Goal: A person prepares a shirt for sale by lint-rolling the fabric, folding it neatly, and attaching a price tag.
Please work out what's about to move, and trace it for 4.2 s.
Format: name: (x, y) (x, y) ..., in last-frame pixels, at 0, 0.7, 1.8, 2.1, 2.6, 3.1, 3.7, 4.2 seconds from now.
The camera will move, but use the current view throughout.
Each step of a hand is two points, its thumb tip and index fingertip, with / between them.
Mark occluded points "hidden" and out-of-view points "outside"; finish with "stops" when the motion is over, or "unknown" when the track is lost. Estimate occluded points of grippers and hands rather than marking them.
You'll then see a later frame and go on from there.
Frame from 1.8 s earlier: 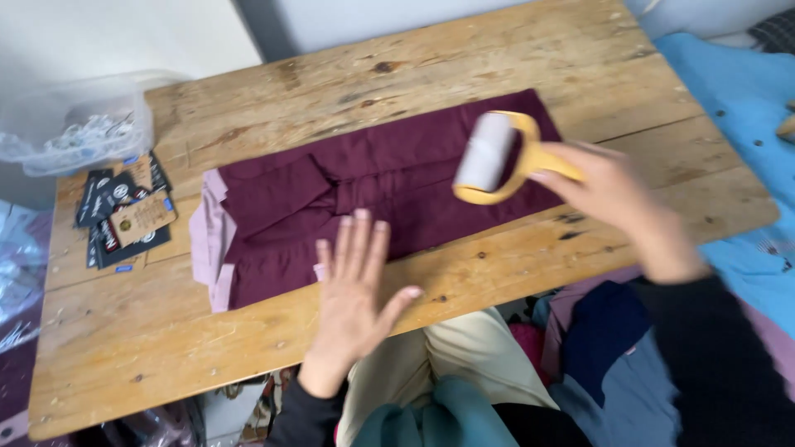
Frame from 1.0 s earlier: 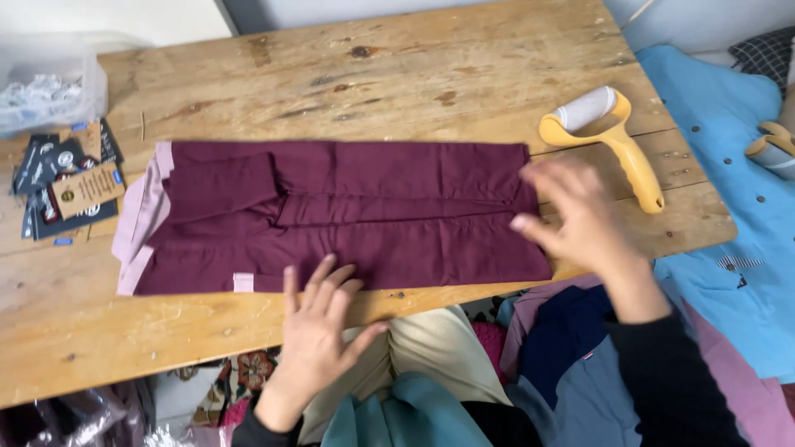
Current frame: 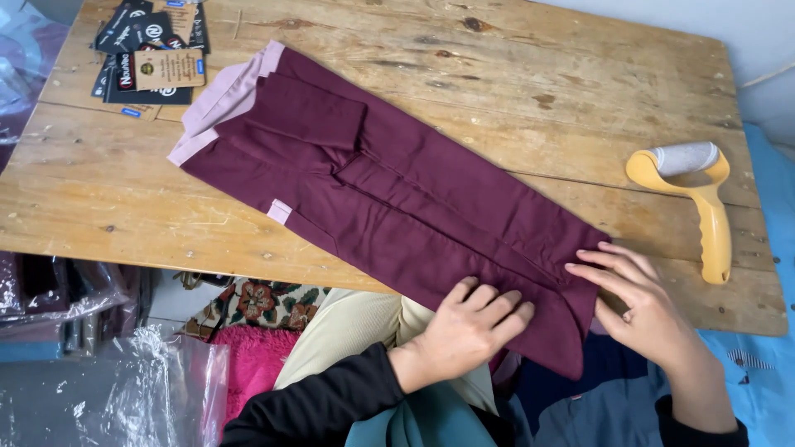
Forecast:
maroon shirt with pink collar: (395, 205) (344, 181) (365, 179) stops
yellow lint roller: (693, 192) (693, 192) (693, 192) (693, 192) (688, 182) (523, 199) (494, 274) (599, 191)
left hand: (511, 315)/(529, 306) (416, 292)/(411, 257) (458, 304)/(439, 249) (447, 340)/(443, 295) (431, 324)/(434, 282) (416, 317)/(419, 282) (423, 345)/(361, 297) (478, 312)/(494, 288)
right hand: (596, 294)/(569, 269) (444, 159)/(434, 132) (455, 268)/(450, 210) (453, 286)/(454, 214) (676, 203)/(743, 183) (542, 224)/(556, 194) (523, 309)/(529, 272) (611, 224)/(632, 199)

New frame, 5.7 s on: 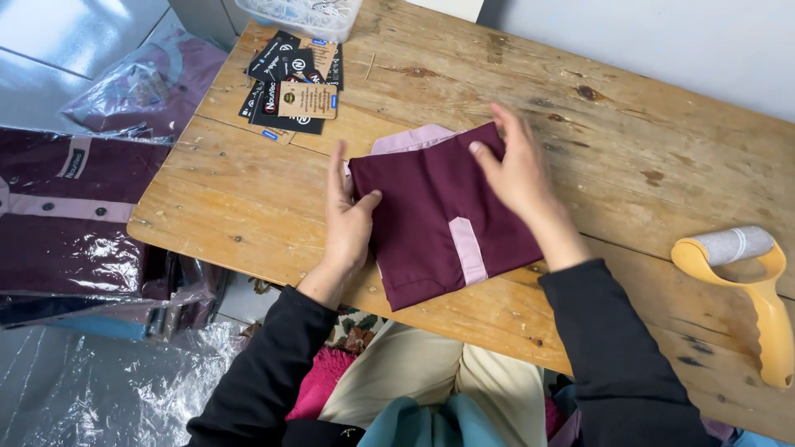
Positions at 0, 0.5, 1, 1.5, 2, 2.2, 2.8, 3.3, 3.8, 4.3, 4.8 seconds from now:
maroon shirt with pink collar: (445, 214) (526, 209) (527, 207) (534, 209) (520, 205) (529, 211) (529, 211) (529, 211) (529, 211) (529, 211) (494, 248)
yellow lint roller: (745, 283) (745, 283) (745, 283) (745, 283) (745, 283) (745, 283) (624, 212) (546, 197) (503, 217) (716, 265) (737, 280)
left hand: (382, 194)/(338, 141) (474, 211)/(438, 163) (437, 204)/(449, 178) (446, 199)/(457, 185) (436, 198)/(434, 208) (451, 216)/(466, 190) (473, 234)/(460, 162) (455, 228)/(419, 148) (475, 261)/(456, 168) (493, 297)/(498, 232) (474, 366)/(484, 298)
right hand: (473, 145)/(491, 104) (539, 251)/(548, 200) (540, 257)/(550, 204) (542, 256)/(550, 203) (552, 248)/(576, 191) (654, 237)/(702, 201) (642, 240)/(660, 224) (566, 223)/(574, 197) (520, 242)/(528, 212) (730, 293)/(745, 282) (562, 363)/(542, 321)

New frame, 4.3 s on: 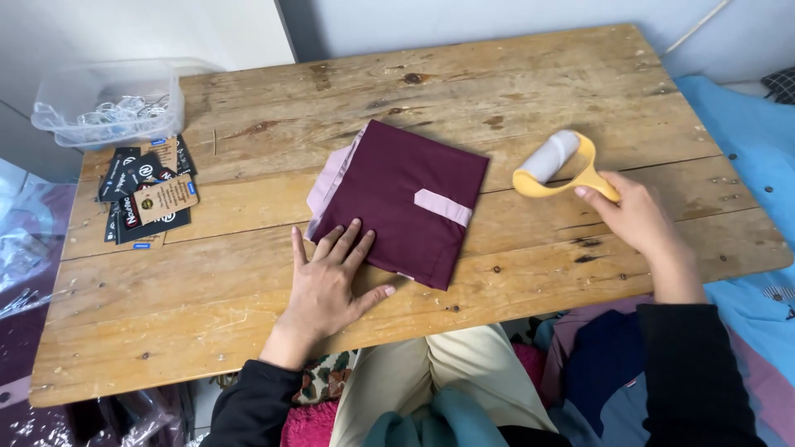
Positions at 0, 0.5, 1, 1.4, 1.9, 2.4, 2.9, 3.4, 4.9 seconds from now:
maroon shirt with pink collar: (400, 202) (389, 244) (409, 289) (440, 228) (382, 188) (382, 188) (382, 188) (382, 188) (401, 244)
yellow lint roller: (565, 170) (577, 176) (577, 176) (567, 169) (554, 160) (412, 162) (345, 205) (463, 210) (521, 180)
left hand: (391, 289)/(373, 232) (408, 357)/(385, 294) (380, 354)/(394, 333) (334, 210)/(337, 223) (330, 224)/(322, 181) (323, 238)/(312, 180) (268, 173)/(268, 167) (315, 222)/(303, 177) (381, 157)/(418, 120)
right hand: (581, 189)/(597, 172) (480, 315)/(447, 288) (488, 337)/(464, 314) (480, 107)/(483, 97) (545, 186)/(590, 141) (444, 177)/(448, 158) (383, 212)/(376, 193) (502, 235)/(495, 207) (382, 269)/(363, 230)

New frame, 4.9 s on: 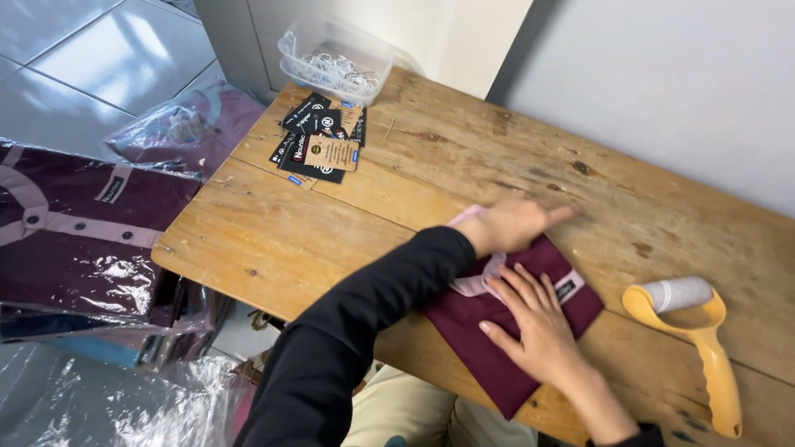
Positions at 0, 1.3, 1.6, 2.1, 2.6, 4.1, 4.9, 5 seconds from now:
maroon shirt with pink collar: (509, 310) (490, 320) stops
white tag strings: hidden hidden hidden hidden hidden (392, 39) (445, 97) (466, 129)
left hand: (526, 222)/(585, 211) (461, 315)/(492, 291) (449, 298)/(433, 307) (456, 299)/(443, 309) (446, 308)/(459, 302) (438, 340)/(486, 296) (370, 96)/(374, 75) (366, 94)/(368, 70)
right hand: (485, 324)/(487, 280) (361, 67)/(360, 57) (379, 67)/(371, 75) (389, 85)/(386, 88) (373, 60)/(375, 62) (403, 27)/(403, 24) (448, 100)/(451, 92) (473, 137)/(476, 124)

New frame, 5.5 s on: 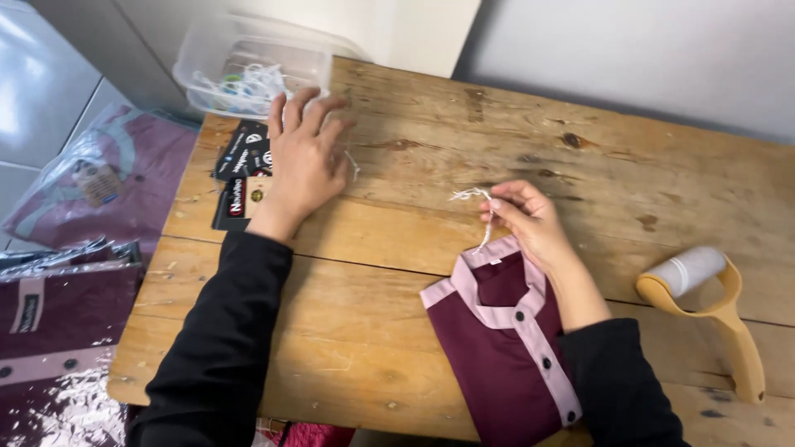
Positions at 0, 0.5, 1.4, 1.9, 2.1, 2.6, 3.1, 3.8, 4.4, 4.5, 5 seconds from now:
white tag strings: (484, 207) (483, 208) (481, 210) (481, 209) (480, 209) (481, 210) (480, 209) (455, 281) (440, 280) (447, 286) (525, 270)
tangle of white strings: hidden hidden (314, 112) (313, 116) (310, 115) (274, 61) (287, 76) stops
left hand: (335, 155)/(355, 127) (344, 155)/(344, 156) (275, 95)/(257, 95) (316, 154)/(301, 141) (308, 143)/(304, 138) (244, 5)/(238, 12) unknown
right hand: (493, 203)/(493, 189) (491, 211)/(489, 197) (488, 211)/(485, 203) (487, 210)/(485, 199) (485, 211)/(484, 200) (491, 214)/(487, 206) (486, 213)/(484, 203) (426, 132)/(429, 116) (436, 279)/(425, 245) (457, 292)/(446, 263) (548, 264)/(544, 252)

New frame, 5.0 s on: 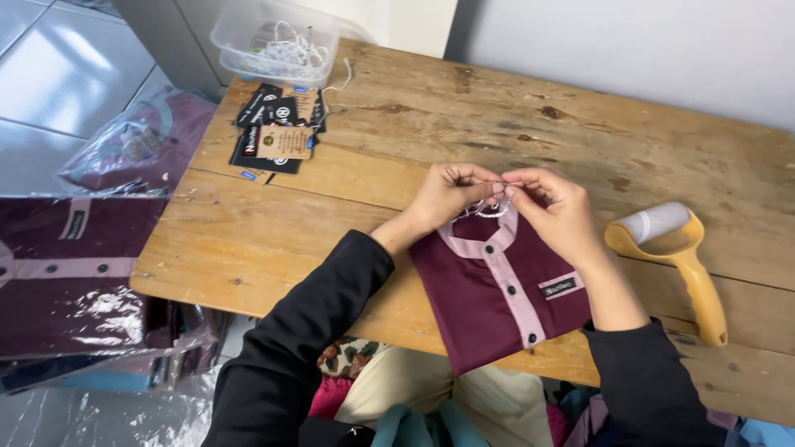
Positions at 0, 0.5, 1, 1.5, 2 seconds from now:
right hand: (507, 192)/(502, 179) (512, 200)/(511, 188) (542, 198)/(540, 185) (530, 194)/(532, 178) (526, 195)/(525, 184)

